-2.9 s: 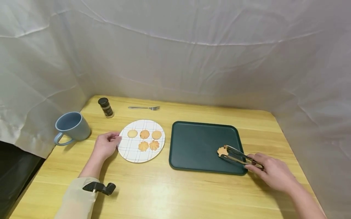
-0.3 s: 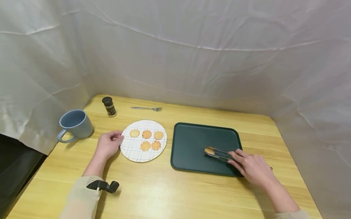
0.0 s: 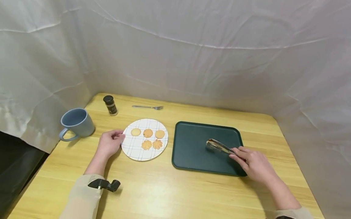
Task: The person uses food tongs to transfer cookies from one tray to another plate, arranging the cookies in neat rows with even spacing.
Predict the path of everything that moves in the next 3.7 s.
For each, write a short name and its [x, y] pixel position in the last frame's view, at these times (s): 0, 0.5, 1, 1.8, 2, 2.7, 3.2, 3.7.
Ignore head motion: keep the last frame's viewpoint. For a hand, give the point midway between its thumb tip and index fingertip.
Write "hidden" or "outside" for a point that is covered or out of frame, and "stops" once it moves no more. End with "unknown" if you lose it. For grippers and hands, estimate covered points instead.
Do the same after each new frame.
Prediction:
metal food tongs: [224, 149] [205, 147] [183, 144] [156, 140] [151, 141] [155, 139] [201, 137] [246, 145]
flower-shaped golden cookie: [211, 144] [191, 144] [171, 141] [144, 139] [139, 142] [135, 146] stops
right hand: [231, 154] [212, 153] [191, 150] [164, 146] [161, 146] [161, 139] [204, 140] [245, 147]

